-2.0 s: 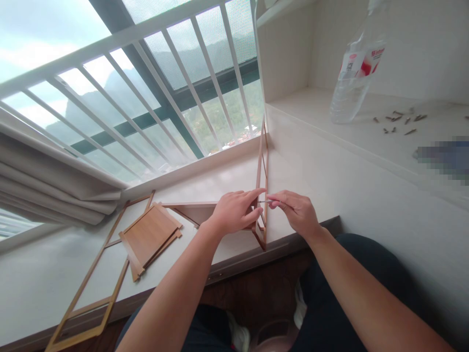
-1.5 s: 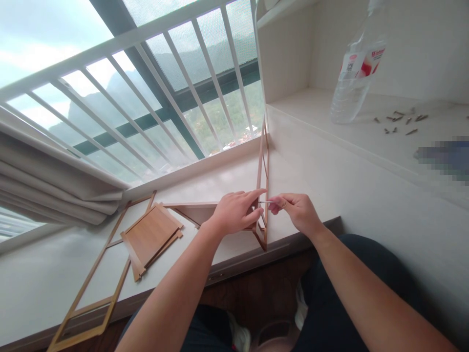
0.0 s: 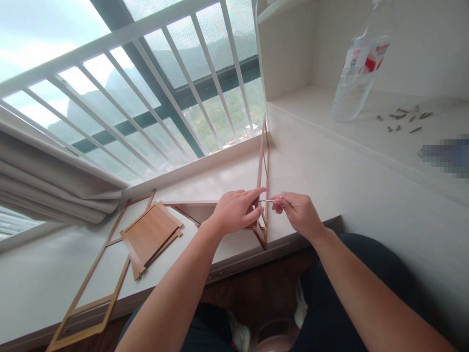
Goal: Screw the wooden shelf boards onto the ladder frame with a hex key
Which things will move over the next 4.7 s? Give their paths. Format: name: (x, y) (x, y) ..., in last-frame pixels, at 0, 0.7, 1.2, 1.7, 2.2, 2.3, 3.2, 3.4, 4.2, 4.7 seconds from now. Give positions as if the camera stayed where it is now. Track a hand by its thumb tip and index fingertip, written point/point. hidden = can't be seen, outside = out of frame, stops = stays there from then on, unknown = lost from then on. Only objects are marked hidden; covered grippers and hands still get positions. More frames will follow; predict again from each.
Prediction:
metal hex key: (273, 200) (274, 203) (270, 203) (281, 190) (290, 196) (294, 198) (281, 200) (269, 185) (278, 182) (283, 185)
wooden shelf board: (202, 211) (202, 211) (202, 212) (202, 211) (222, 214) stops
right hand: (277, 199)/(271, 206) (276, 205)/(266, 201) (274, 193)/(275, 216) (287, 185)/(281, 205) (286, 190)/(277, 192) (288, 192)/(278, 195) (279, 202)/(273, 196) (273, 189)/(270, 185) (280, 183)/(280, 180) (285, 185)/(283, 182)

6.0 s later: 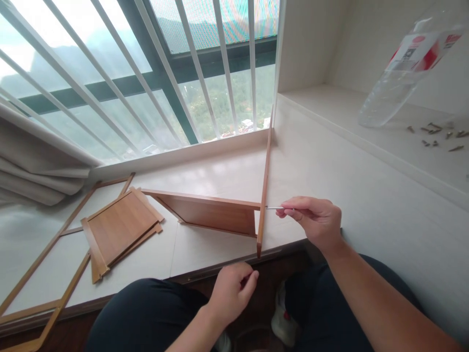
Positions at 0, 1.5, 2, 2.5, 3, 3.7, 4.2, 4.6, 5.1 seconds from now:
metal hex key: (278, 208) (274, 207) (271, 207) (270, 208) (274, 203) (272, 207) stops
left hand: (256, 272)/(250, 289) (264, 260)/(266, 254) (254, 257)/(260, 251) stops
right hand: (287, 212)/(283, 208) (285, 212)/(277, 209) (282, 213)/(274, 207) (278, 203)/(288, 222) (283, 200)/(284, 221) (283, 210)/(276, 211) (283, 211)/(275, 209) (283, 212)/(273, 209) (278, 206)/(286, 228)

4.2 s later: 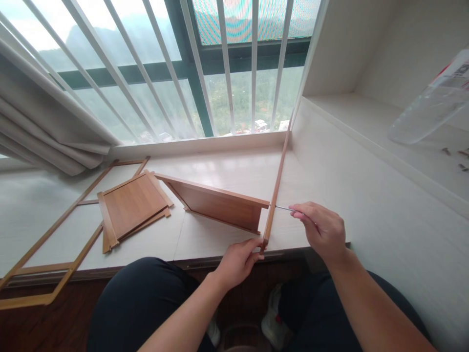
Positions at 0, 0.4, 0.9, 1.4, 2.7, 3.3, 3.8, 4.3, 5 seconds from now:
metal hex key: (287, 208) (287, 209) (283, 209) (289, 209) (284, 209) (284, 210) (284, 210) (289, 209) (297, 204)
right hand: (297, 214)/(289, 211) (297, 214)/(288, 210) (293, 208)/(299, 231) (300, 204)/(304, 226) (295, 210)/(301, 226) (294, 210)/(301, 226) (295, 210)/(301, 226) (296, 207)/(303, 225) (308, 209)/(301, 207)

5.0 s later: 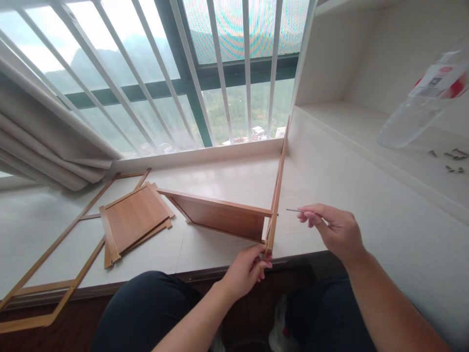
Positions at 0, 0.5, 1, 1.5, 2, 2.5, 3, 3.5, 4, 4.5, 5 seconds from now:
metal hex key: (296, 210) (289, 217) (288, 218) (287, 216) (284, 215) (290, 213) (290, 218) (289, 215) (288, 216) (285, 217) (292, 213)
right hand: (306, 215)/(300, 213) (299, 223)/(290, 219) (299, 225)/(288, 217) (302, 221)/(291, 212) (291, 213)/(303, 234) (298, 211)/(313, 234) (298, 220)/(291, 222) (298, 219)/(292, 221) (299, 220)/(287, 214) (294, 216)/(292, 234) (302, 212)/(301, 236)

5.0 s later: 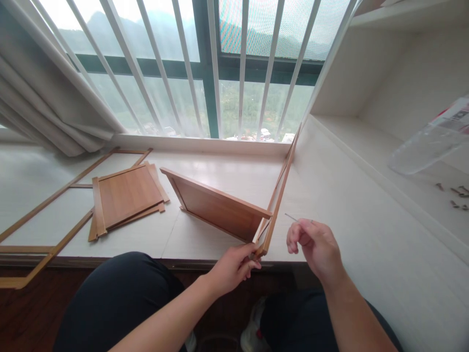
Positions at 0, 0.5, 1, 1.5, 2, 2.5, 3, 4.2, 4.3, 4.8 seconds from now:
right hand: (303, 220)/(298, 243) (294, 226)/(285, 225) (296, 227)/(284, 220) (293, 223)/(289, 245) (295, 224)/(286, 238) (294, 225)/(285, 222) (297, 228)/(284, 220) (294, 221)/(291, 247) (293, 220)/(294, 248) (295, 225)/(285, 230)

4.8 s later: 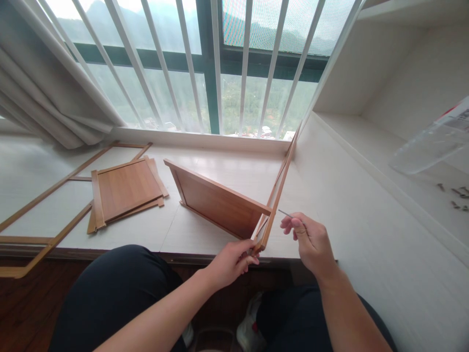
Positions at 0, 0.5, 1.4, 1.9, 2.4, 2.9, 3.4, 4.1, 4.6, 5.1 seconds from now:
right hand: (294, 222)/(283, 227) (291, 224)/(283, 226) (290, 220)/(276, 227) (296, 217)/(280, 225) (291, 223)/(281, 218) (289, 225)/(278, 219) (291, 229)/(277, 215) (295, 221)/(277, 223) (296, 217)/(279, 228) (297, 215)/(281, 231)

